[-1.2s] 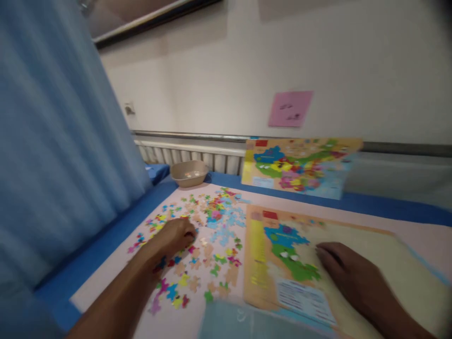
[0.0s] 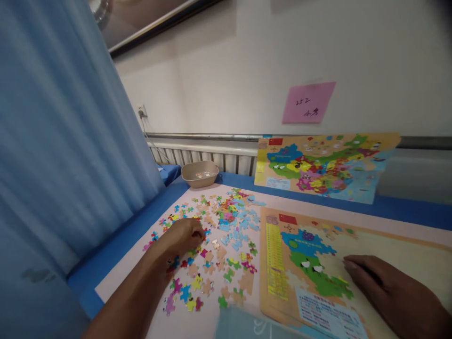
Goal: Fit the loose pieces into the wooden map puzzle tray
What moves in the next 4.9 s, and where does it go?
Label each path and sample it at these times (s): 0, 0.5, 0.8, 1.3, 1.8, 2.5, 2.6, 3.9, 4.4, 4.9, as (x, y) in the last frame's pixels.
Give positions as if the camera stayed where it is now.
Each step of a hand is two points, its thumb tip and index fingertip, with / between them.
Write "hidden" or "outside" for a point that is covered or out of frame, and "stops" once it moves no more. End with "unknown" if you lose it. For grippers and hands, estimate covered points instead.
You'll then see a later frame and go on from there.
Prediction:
yellow and red puzzle piece: hidden hidden hidden hidden (285, 271) (302, 307) (287, 314) hidden hidden hidden
left hand: (197, 239)/(202, 242) (199, 239)/(205, 242) (200, 241)/(205, 243) (206, 241)/(204, 245) (273, 272)/(275, 267) (257, 326)/outside outside (197, 248)/(199, 258) (203, 274)/(204, 271) (214, 280)/(215, 278)
right hand: (347, 264)/(342, 264) (347, 263)/(343, 263) (354, 262)/(346, 267) (358, 265)/(347, 268) (294, 274)/(284, 266) (299, 300)/(298, 300) (287, 314)/(292, 316) unknown

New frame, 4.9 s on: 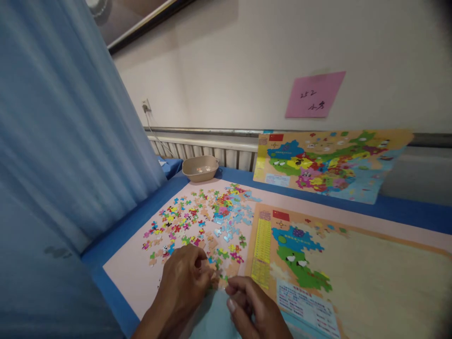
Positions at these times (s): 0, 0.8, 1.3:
blue puzzle piece: hidden (238, 280) (265, 280)
left hand: (202, 266)/(204, 264) (242, 282)/(233, 295) (274, 291)/(259, 302)
right hand: (230, 299)/(224, 291) (249, 278)/(248, 279) (279, 294)/(267, 273)

